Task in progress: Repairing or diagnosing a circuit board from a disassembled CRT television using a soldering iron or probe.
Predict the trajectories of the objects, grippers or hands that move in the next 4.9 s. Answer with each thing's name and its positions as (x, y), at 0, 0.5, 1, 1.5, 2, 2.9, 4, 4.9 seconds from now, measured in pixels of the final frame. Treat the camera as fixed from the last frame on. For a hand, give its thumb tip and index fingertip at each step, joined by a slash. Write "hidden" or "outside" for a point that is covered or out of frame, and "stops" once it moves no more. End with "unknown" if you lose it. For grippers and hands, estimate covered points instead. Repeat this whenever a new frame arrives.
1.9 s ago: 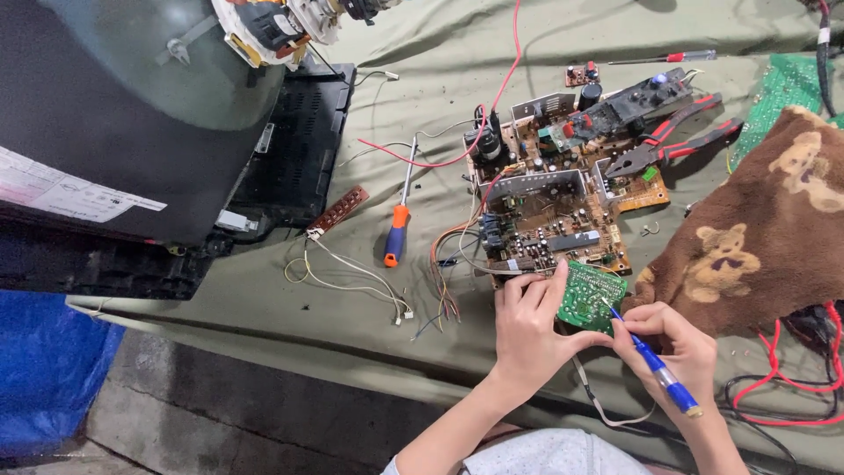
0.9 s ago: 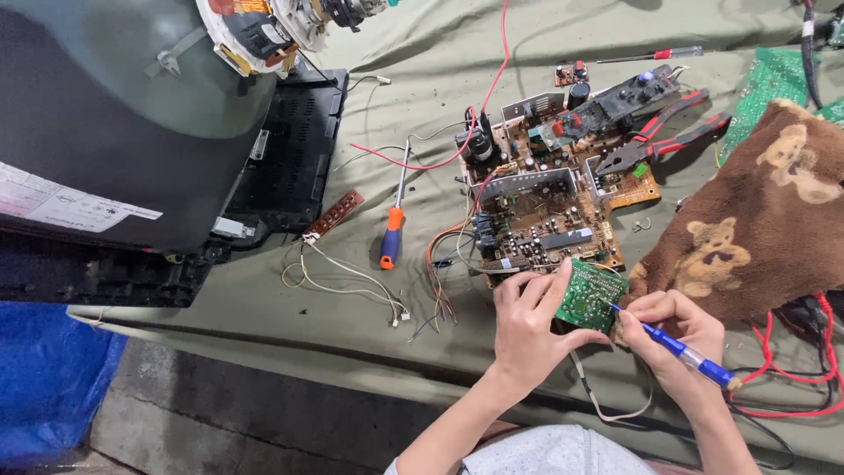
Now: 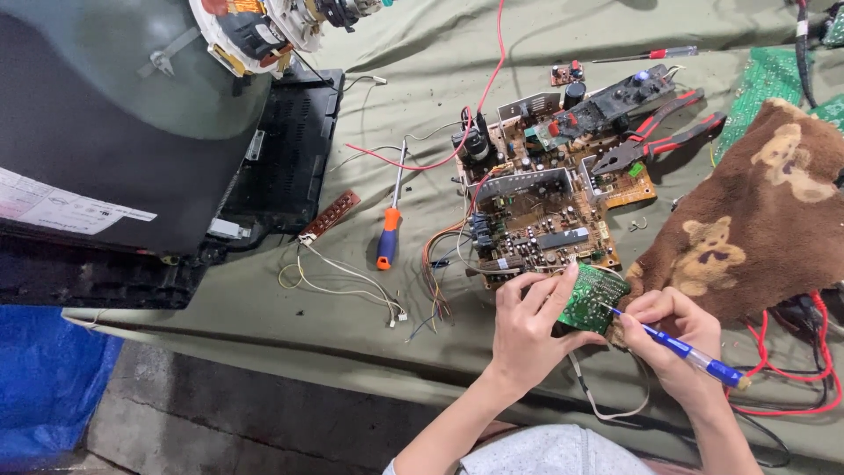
blue tester screwdriver: (678, 347) (689, 344) (668, 358) (646, 363) (637, 362) stops
right hand: (623, 317)/(641, 329) (632, 314)/(654, 328) (620, 319)/(640, 337) (611, 320)/(626, 334) (608, 317)/(616, 330) (607, 318)/(619, 340) (607, 316)/(615, 326) (608, 320)/(621, 336)

